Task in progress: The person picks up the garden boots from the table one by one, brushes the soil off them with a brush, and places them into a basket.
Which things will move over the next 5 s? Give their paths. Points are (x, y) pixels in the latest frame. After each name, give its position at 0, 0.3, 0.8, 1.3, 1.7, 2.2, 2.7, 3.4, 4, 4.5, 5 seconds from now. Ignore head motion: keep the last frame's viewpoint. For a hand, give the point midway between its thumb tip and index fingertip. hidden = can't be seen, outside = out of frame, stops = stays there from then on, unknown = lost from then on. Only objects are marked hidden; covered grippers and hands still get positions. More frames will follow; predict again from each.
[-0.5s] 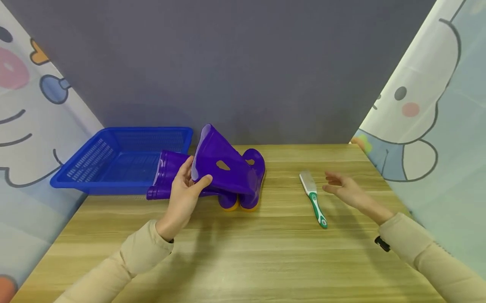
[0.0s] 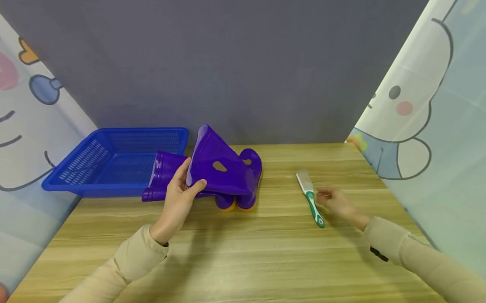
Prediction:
purple rubber boot: (226, 169) (226, 169) (226, 169) (226, 169) (226, 169) (242, 165) (269, 159) (259, 172) (254, 172) stops
white and green brush: (310, 197) (310, 197) (308, 194) (305, 192) (307, 192) (316, 186) (337, 171) (328, 173) (319, 171) (286, 169) (266, 168)
brown clump of soil: (219, 167) (220, 166) (220, 167) (220, 167) (220, 166) hidden hidden (252, 158) (243, 159) (244, 161) (246, 164)
brown clump of soil: (247, 162) (247, 162) (247, 162) (247, 162) (247, 162) (250, 163) (264, 168) (284, 175) (283, 175) hidden hidden
left hand: (193, 170) (194, 170) (195, 170) (192, 171) (196, 173) (229, 150) (261, 120) (229, 149) (212, 159) (212, 160) (217, 161)
right hand: (319, 197) (313, 204) (314, 202) (311, 203) (311, 203) (322, 195) (342, 178) (334, 180) (325, 179) (292, 177) (270, 178)

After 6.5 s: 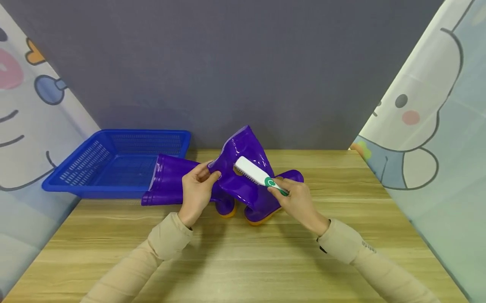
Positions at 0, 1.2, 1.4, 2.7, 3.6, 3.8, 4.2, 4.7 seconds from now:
right hand: (269, 187) (269, 184) (268, 186) (270, 184) (276, 190) (279, 190) (275, 182) (268, 189)

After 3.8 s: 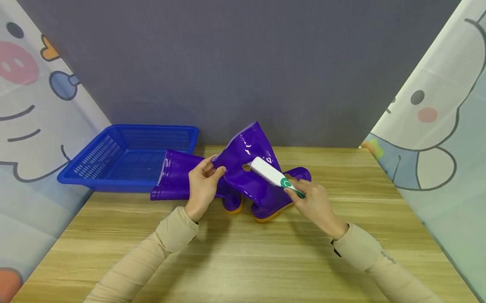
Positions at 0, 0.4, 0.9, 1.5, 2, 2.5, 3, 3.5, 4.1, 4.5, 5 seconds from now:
white and green brush: (281, 180) (277, 171) (271, 178) (277, 182) (284, 185) (280, 171) (276, 181) (282, 185) (297, 178) (281, 180) (298, 190)
brown clump of soil: (247, 167) (250, 167) (248, 168) (246, 170) (249, 169) (251, 168) (248, 172) (251, 173) (262, 175) (268, 188) (276, 206)
right hand: (287, 188) (283, 179) (276, 186) (282, 191) (290, 193) (287, 181) (281, 189) (288, 194) (304, 186) (289, 188) (306, 198)

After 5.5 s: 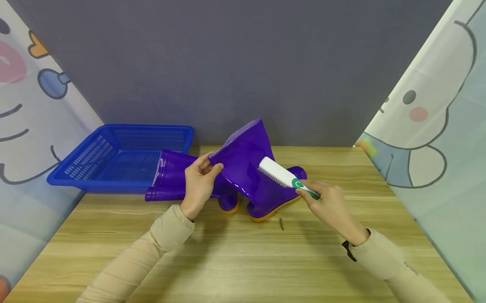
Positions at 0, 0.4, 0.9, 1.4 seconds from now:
purple rubber boot: (254, 173) (254, 173) (277, 171) (291, 160)
white and green brush: (293, 181) (290, 187) (333, 184) (374, 187)
brown clump of soil: (282, 224) (276, 236) stops
brown clump of soil: hidden hidden (296, 183) (313, 188)
left hand: (218, 159) (219, 159) (259, 139) (278, 109)
right hand: (300, 190) (297, 195) (341, 195) (382, 198)

